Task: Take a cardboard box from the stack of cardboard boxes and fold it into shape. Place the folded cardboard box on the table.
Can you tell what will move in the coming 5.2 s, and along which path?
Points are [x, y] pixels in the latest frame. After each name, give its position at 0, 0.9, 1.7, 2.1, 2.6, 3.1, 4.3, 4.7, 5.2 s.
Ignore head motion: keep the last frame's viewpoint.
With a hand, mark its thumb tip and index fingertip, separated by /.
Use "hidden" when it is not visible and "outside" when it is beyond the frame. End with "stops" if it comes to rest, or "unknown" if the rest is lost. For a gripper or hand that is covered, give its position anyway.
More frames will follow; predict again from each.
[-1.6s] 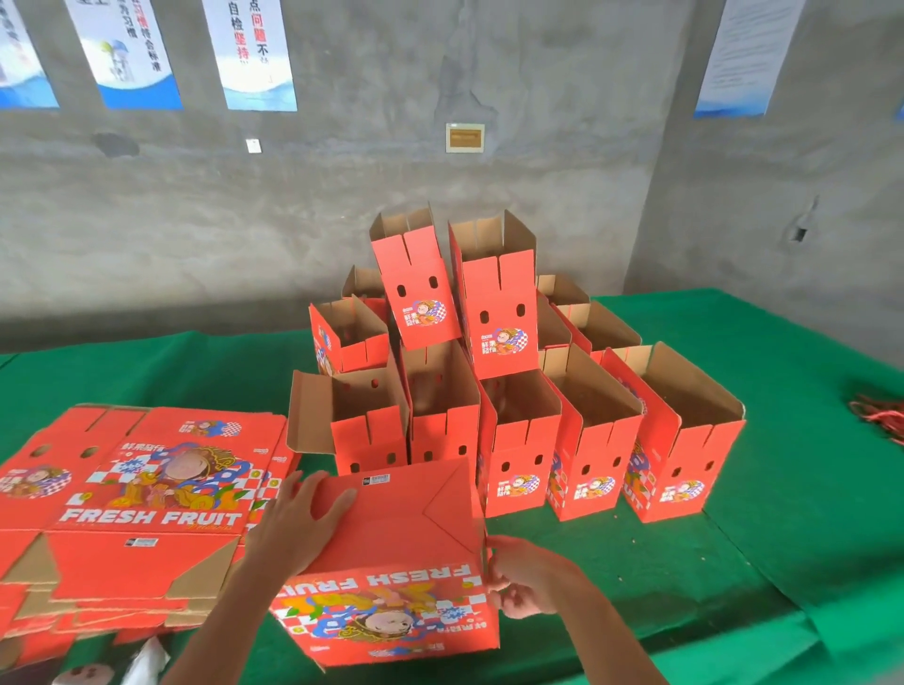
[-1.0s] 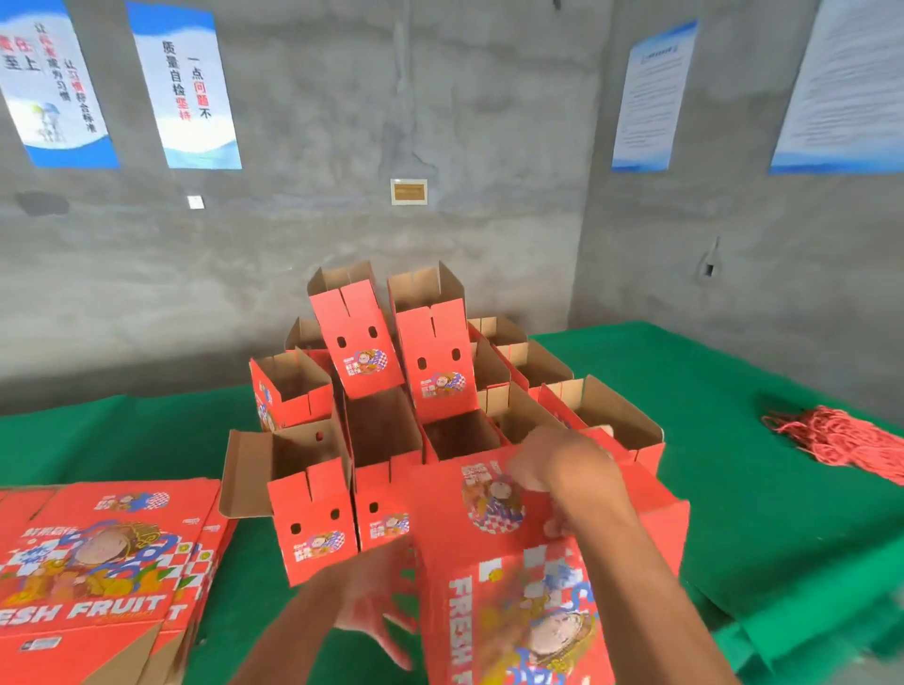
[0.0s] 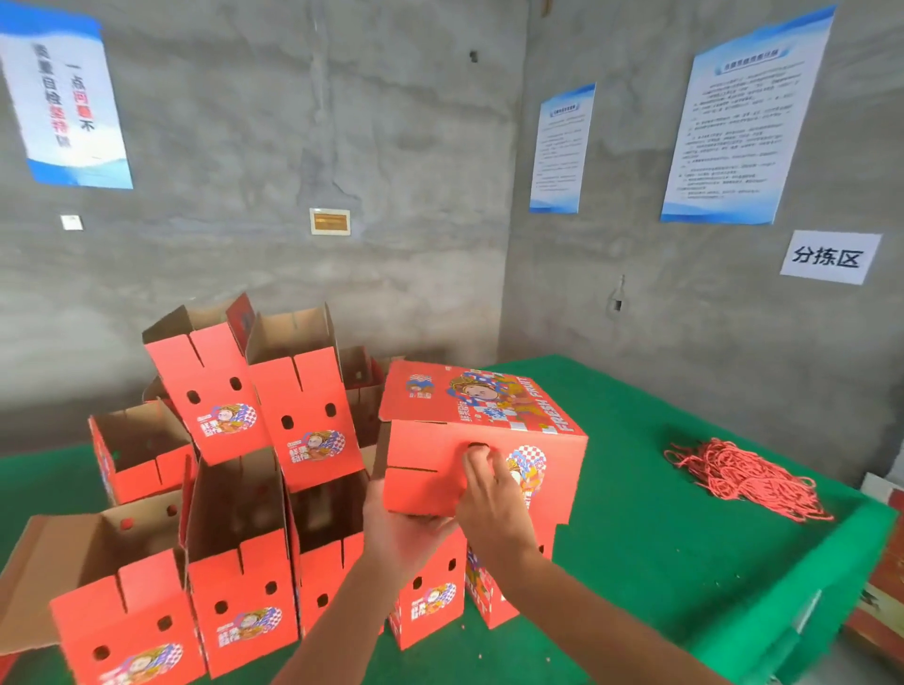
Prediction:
left hand: [407, 470]/[440, 463] [294, 536]/[301, 537] outside outside outside unknown
right hand: [472, 495]/[479, 480] [332, 549]/[326, 512] outside outside outside outside [462, 575]/[462, 567] [430, 560]/[421, 559] [356, 621]/[356, 589]

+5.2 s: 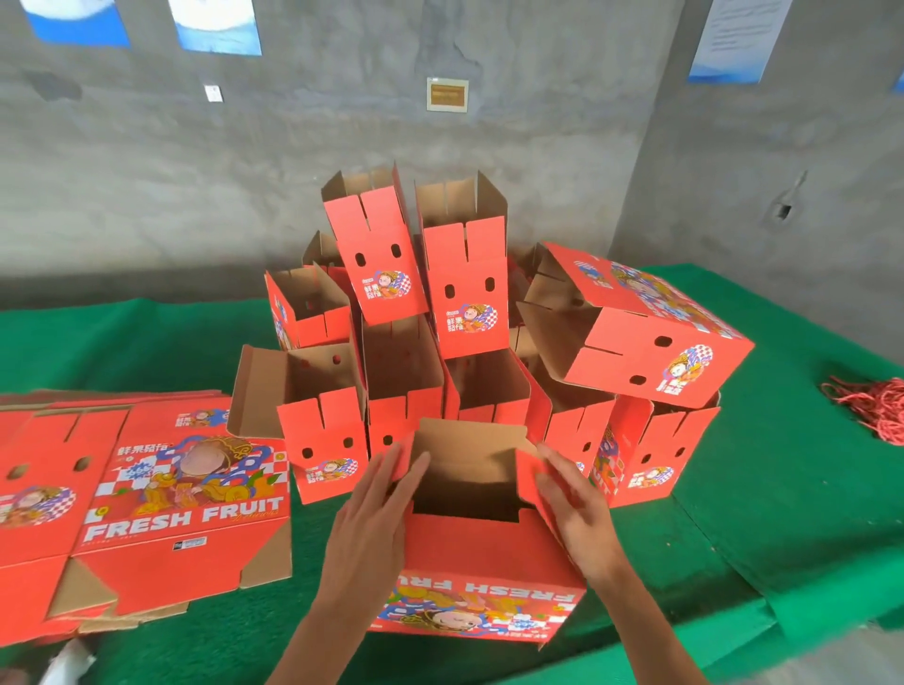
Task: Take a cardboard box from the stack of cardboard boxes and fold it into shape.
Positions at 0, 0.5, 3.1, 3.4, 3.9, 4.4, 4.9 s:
red cardboard fruit box: [477, 537] [472, 538] hidden [801, 197] [654, 264] [603, 254] [580, 251]
left hand: [403, 508]/[417, 449] [388, 523]/[415, 495] unknown

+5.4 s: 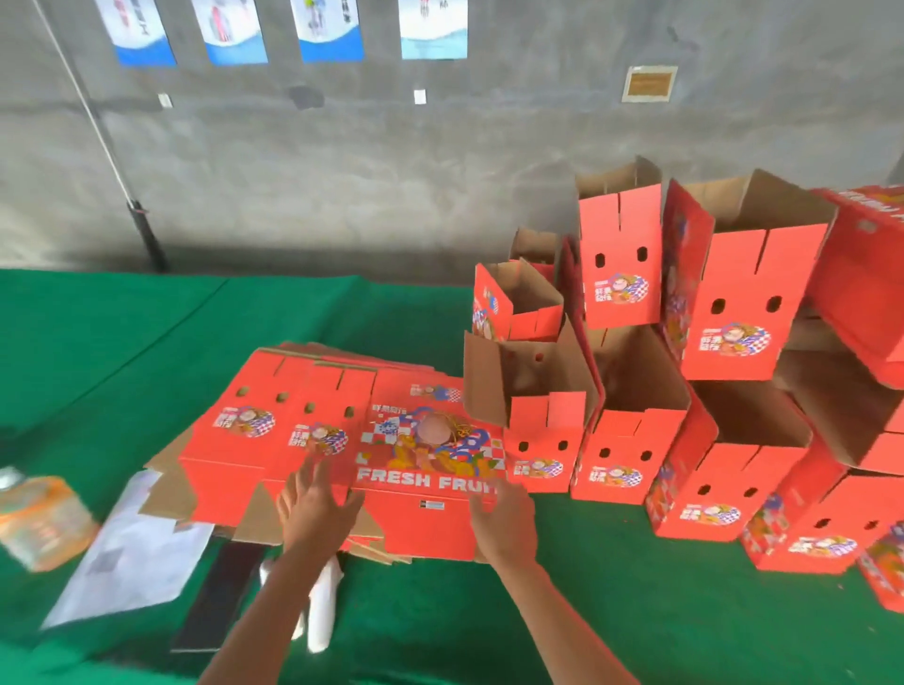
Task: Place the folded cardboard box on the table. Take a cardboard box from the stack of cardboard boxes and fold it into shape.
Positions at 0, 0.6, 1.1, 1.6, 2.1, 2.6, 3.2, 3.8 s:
red cardboard fruit box: [388, 452] [343, 404] [396, 392] [618, 518] [647, 580] [665, 584] [646, 590] [636, 603]
left hand: [366, 490]/[331, 456] [298, 475]/[255, 469] [249, 410]/[255, 416] [371, 383]/[320, 332] [452, 455]/[461, 438] [522, 471]/[481, 435] [529, 513]/[559, 444] [530, 498]/[562, 480]
right hand: [472, 493]/[486, 477] [441, 431]/[465, 393] [556, 314]/[543, 335] [766, 369]/[777, 341] [749, 504]/[729, 505] [768, 492]/[738, 502] [690, 506]/[686, 467] [664, 535]/[662, 505]

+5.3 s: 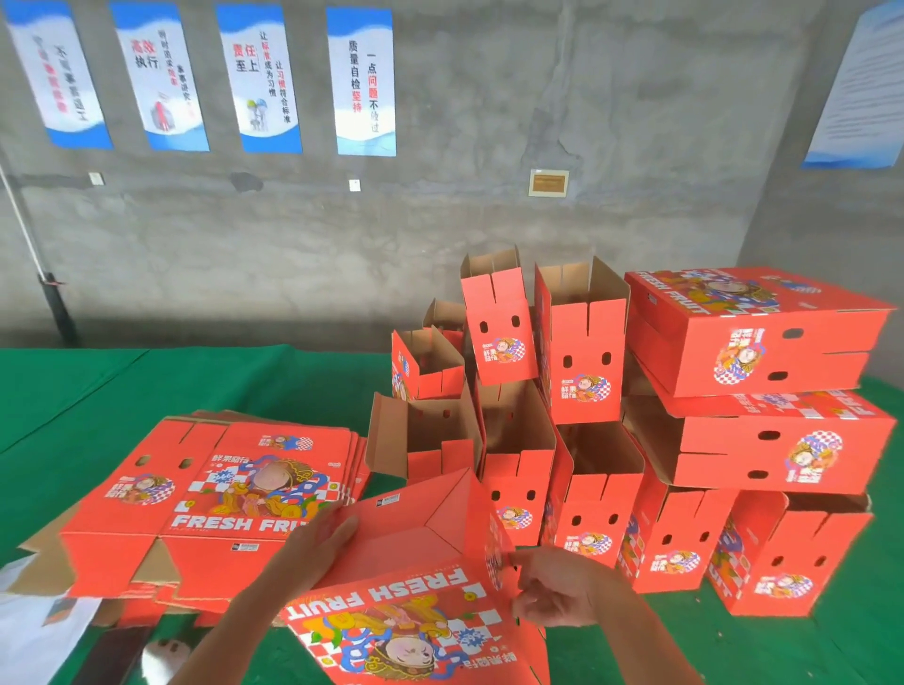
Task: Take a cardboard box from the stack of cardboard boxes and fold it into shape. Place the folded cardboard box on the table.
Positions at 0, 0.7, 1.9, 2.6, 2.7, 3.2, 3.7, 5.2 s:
red cardboard fruit box: [417, 593] [455, 425] [467, 380] [441, 394] stops
red cardboard fruit box: [205, 501] [205, 501] [205, 501] [205, 501] [205, 501] [218, 499] [207, 473] [317, 446]
left hand: [356, 517]/[343, 505] [335, 380]/[385, 399] [409, 401]/[407, 386] [326, 469]/[324, 450] [276, 496]/[275, 475] [157, 541]/[106, 544] [119, 552]/[117, 550] [74, 266]/[65, 259]
right hand: [528, 586]/[493, 570] [472, 445]/[468, 405] [480, 444]/[478, 419] [373, 478]/[378, 461] [344, 495]/[355, 474] [291, 556]/[305, 546] [272, 526]/[307, 476] [503, 309]/[474, 329]

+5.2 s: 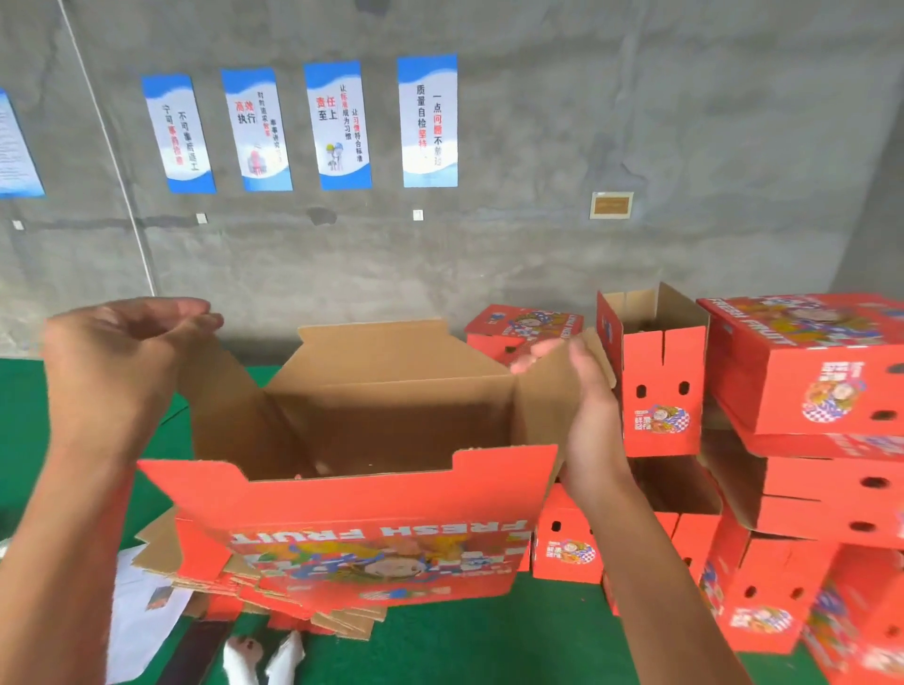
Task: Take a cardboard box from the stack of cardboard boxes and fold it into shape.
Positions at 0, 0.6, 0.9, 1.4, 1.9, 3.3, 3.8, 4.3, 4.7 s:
red cardboard fruit box: [388, 466] [509, 587] [551, 615] [556, 610] [568, 605] [555, 638] [548, 636] [517, 623] [479, 622]
left hand: [206, 306]/[199, 299] [406, 453]/[414, 452] [428, 532]/[446, 528] [441, 534]/[469, 536] [507, 585]/[543, 535] [543, 585]/[520, 514] [532, 545]/[501, 511] [488, 535]/[463, 507] [446, 489]/[455, 530]
right hand: [566, 342]/[537, 361] [627, 483]/[610, 489] [683, 534]/[669, 544] [698, 528]/[668, 550] [631, 579]/[624, 549] [586, 598]/[609, 547] outside/[639, 662] [636, 669]/[607, 614] [541, 579]/[528, 575]

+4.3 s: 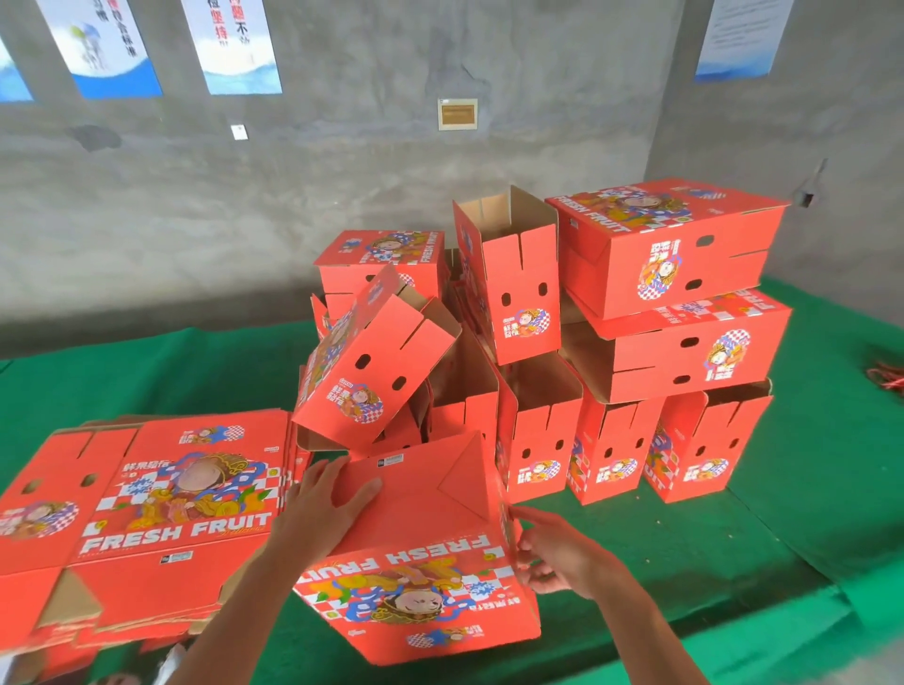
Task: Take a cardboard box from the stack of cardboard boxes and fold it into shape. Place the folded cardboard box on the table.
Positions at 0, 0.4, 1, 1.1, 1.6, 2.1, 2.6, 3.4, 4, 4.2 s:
red cardboard fruit box: [420, 554] [386, 570] [303, 295] [311, 266] [426, 126] [600, 114] [675, 158] hidden hidden hidden
red cardboard fruit box: [134, 508] [134, 508] [134, 508] [134, 508] [134, 508] [134, 508] [134, 508] [134, 508] [163, 529] [159, 507]
left hand: [376, 479]/[347, 457] [316, 448]/[340, 485] [190, 272]/[158, 232] [215, 261]/[162, 216] [363, 216]/[342, 184] [517, 164]/[510, 129] [607, 191]/[586, 153] [205, 522]/[216, 500] [55, 613]/[15, 592] [44, 641]/[8, 598]
right hand: [531, 552]/[502, 512] [435, 507]/[423, 508] [239, 276]/[273, 232] [269, 278]/[291, 220] [426, 215]/[427, 161] [586, 161]/[601, 116] [692, 193]/[695, 147] [281, 517]/[275, 504] [233, 567]/[256, 581] [198, 566]/[240, 525]

